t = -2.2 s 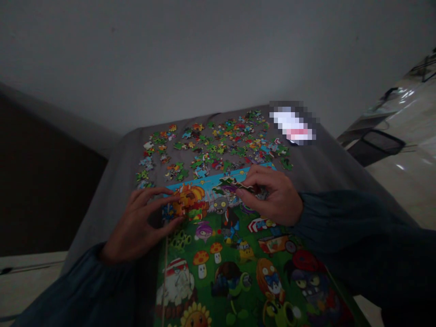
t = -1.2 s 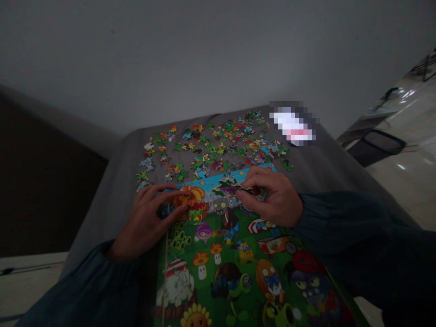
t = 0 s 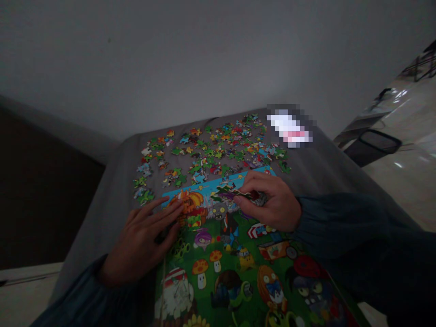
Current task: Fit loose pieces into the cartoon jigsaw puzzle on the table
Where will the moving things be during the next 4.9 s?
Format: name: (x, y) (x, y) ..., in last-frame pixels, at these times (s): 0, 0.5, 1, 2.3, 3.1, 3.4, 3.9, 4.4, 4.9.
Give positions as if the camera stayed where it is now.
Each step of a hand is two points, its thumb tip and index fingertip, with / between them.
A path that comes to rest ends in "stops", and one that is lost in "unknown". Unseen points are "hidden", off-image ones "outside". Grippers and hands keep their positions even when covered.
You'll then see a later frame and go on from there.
purple and green puzzle section: (230, 193) (230, 192) (226, 194) (247, 202) stops
left hand: (180, 227)/(186, 206) (181, 227)/(186, 208) (191, 196)/(196, 189) (183, 201)/(191, 194) (184, 202)/(193, 196) (184, 202)/(194, 197) stops
right hand: (234, 199)/(241, 202) (234, 198)/(241, 202) (231, 198)/(238, 204) (227, 268)/(209, 240) (224, 263)/(209, 237) (222, 271)/(206, 239) stops

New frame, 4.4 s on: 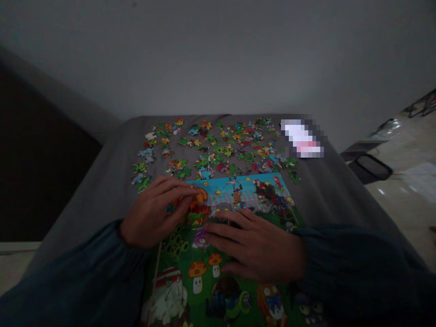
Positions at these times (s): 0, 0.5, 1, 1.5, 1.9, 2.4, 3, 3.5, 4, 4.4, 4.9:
sky-blue puzzle piece: hidden hidden hidden hidden hidden hidden (205, 169) (205, 169) (209, 168) (236, 193) (229, 184)
left hand: (191, 197)/(203, 193) (191, 197)/(203, 194) (191, 197)/(203, 194) (191, 197)/(202, 194) (191, 198)/(202, 194) (189, 196)/(198, 191) (204, 172)/(207, 161) (209, 171)/(205, 166) (216, 172)/(210, 164) (236, 195)/(230, 196) (218, 207)/(224, 195)
right hand: (221, 275)/(204, 239) (220, 275)/(204, 237) (219, 276)/(205, 239) (220, 277)/(206, 239) (218, 275)/(205, 239) (218, 270)/(204, 240) (226, 253)/(213, 244) (229, 248)/(217, 241) (260, 186)/(246, 185) (238, 199)/(236, 193) (235, 184)/(228, 179)

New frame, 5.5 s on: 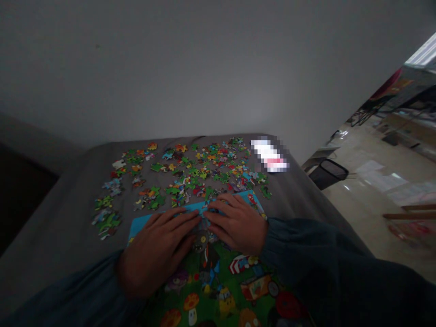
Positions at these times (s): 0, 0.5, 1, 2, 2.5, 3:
dark red and white puzzle piece: hidden hidden hidden (211, 240) (205, 257) hidden
left hand: (194, 235)/(202, 221) (195, 236)/(202, 219) (161, 210)/(172, 195) (185, 250)/(196, 221) (167, 211)/(176, 203) (168, 212)/(175, 207)
right hand: (209, 226)/(204, 217) (219, 211)/(213, 200) (219, 193)/(215, 185) (217, 252)/(216, 250) (212, 264)/(200, 264) (215, 253)/(195, 246)

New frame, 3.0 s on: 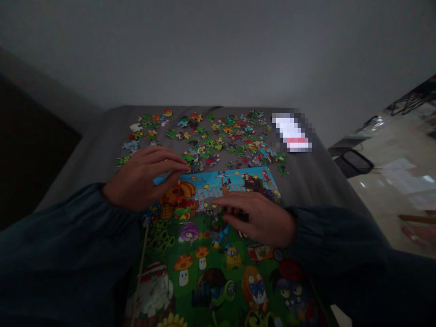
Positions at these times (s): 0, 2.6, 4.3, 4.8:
right hand: (225, 216)/(207, 207) (245, 297)/(233, 287) (261, 152)/(258, 142) (277, 143)/(273, 137)

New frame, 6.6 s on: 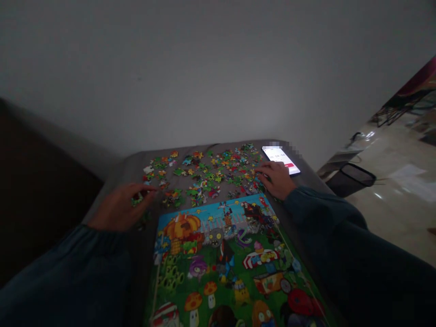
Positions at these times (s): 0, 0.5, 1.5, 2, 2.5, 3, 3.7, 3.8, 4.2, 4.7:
orange and red puzzle piece: hidden hidden hidden hidden hidden hidden (168, 195) (168, 195) (169, 192) (164, 181)
left hand: (154, 193)/(156, 193) (137, 185)/(135, 182) (152, 187)/(150, 181) (148, 189)/(148, 181) unknown
right hand: (259, 175)/(254, 171) (258, 182)/(249, 174) (257, 184)/(248, 179) (256, 184)/(247, 180) (252, 184)/(243, 183) stops

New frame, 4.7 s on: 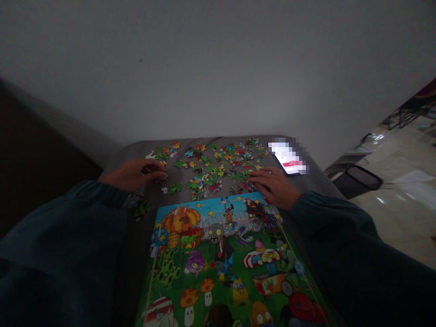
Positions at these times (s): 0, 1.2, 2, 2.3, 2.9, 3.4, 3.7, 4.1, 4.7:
left hand: (170, 174)/(165, 174) (177, 180)/(172, 179) (181, 175)/(175, 177) (183, 177)/(180, 175) (153, 166)/(152, 166) (143, 177)/(150, 173) (172, 202)/(175, 195) (146, 168)/(150, 170) (144, 164)/(142, 166)

